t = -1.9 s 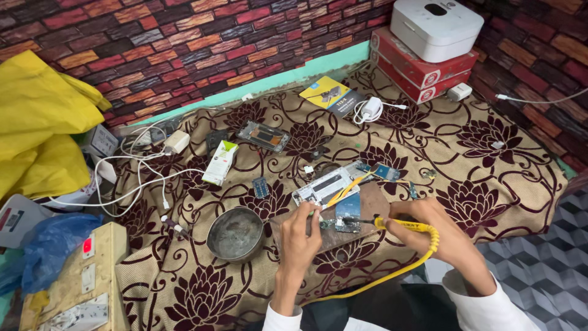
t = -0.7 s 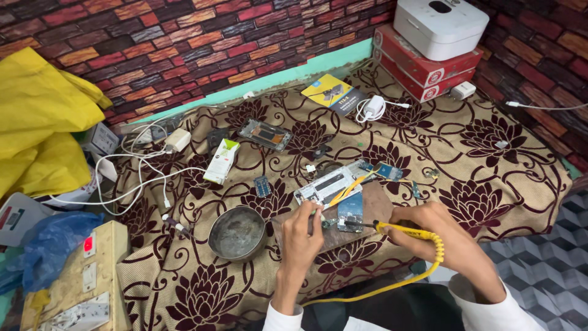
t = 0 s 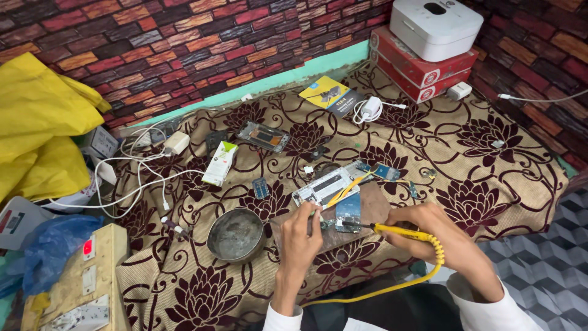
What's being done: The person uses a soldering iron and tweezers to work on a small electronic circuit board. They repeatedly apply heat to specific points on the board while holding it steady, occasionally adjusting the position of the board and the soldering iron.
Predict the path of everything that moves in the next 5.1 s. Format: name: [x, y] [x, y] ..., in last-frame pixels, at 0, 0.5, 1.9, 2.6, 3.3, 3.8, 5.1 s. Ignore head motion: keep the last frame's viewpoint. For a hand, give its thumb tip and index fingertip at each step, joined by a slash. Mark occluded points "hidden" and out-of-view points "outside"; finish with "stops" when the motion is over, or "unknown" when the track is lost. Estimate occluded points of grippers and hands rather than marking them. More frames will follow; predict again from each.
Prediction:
yellow soldering iron: [390, 229] [393, 226] [376, 235] stops
right hand: [386, 238]/[385, 225] [389, 225]/[395, 230] [370, 237]/[379, 240] [370, 236]/[379, 238] [367, 242]/[378, 245] [369, 238]/[381, 240] [371, 246]/[373, 238]

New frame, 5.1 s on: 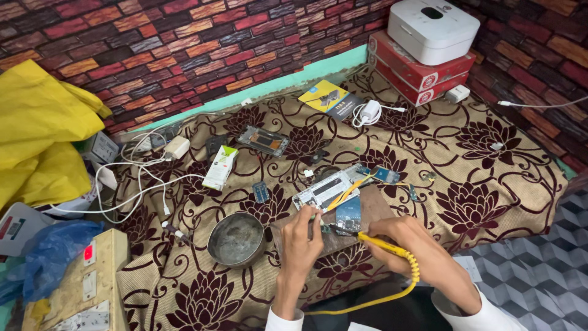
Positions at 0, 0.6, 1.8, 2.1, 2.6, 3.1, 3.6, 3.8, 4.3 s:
yellow soldering iron: [375, 242] [374, 239] [398, 229] [396, 230] [397, 231] [395, 230] [394, 234] [395, 231] [398, 227]
right hand: [370, 249]/[372, 241] [366, 242]/[378, 243] [393, 232]/[397, 232] [387, 233]/[394, 232] [389, 233]/[397, 234] [389, 233]/[393, 230] [389, 242]/[390, 236] [386, 234]/[395, 233] [392, 231]/[398, 230]

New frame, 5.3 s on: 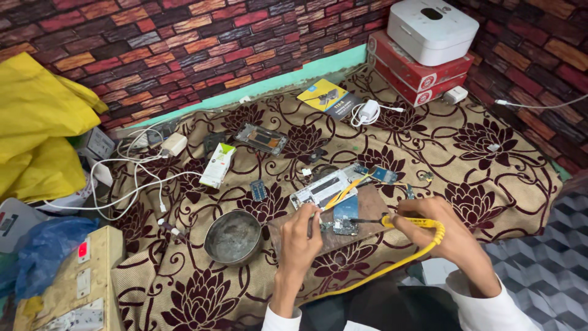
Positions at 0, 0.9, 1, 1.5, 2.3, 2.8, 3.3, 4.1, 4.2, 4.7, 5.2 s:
yellow soldering iron: [400, 222] [402, 221] [403, 220] [401, 228] [397, 231] [396, 223] [390, 229] [388, 225] [387, 226] [374, 230] [376, 236]
right hand: [395, 222]/[403, 222] [397, 223]/[404, 224] [396, 220]/[401, 219] [393, 231]/[403, 231] [394, 240]/[392, 231] [391, 227]/[394, 225] [383, 230]/[391, 231] [380, 227]/[388, 230] [381, 227]/[388, 228] [368, 234]/[374, 234] [369, 238]/[378, 239]

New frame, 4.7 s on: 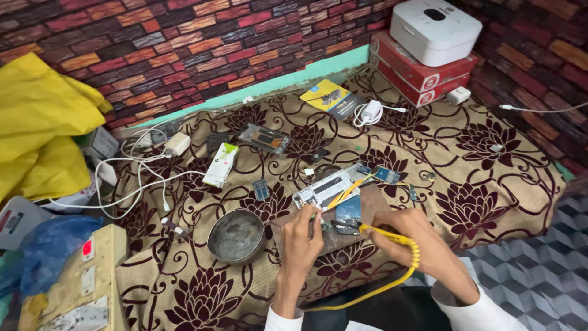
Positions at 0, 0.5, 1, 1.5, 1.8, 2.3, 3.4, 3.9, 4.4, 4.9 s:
right hand: [369, 235]/[376, 235] [371, 240]/[380, 241] [371, 240]/[382, 242] [371, 241]/[379, 240] [372, 241]/[380, 239] [373, 247]/[382, 245] [374, 238]/[384, 241] [374, 243]/[380, 242] stops

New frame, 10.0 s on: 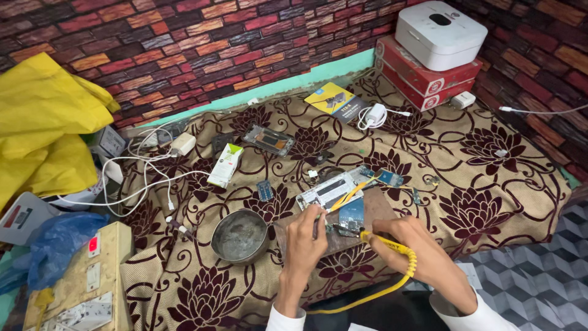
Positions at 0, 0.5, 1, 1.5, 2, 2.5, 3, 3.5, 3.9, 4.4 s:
yellow soldering iron: [377, 239] [378, 242] [379, 242] [378, 239] [381, 235] [391, 232] [392, 233] [391, 235] [394, 228] [395, 228]
right hand: [371, 241]/[384, 244] [374, 248]/[380, 244] [374, 249]/[377, 242] [372, 243]/[384, 245] [373, 233]/[378, 235] [384, 233]/[395, 235] [385, 231]/[391, 232] [383, 239]/[391, 238] [391, 225]/[399, 228] [390, 229]/[399, 231]

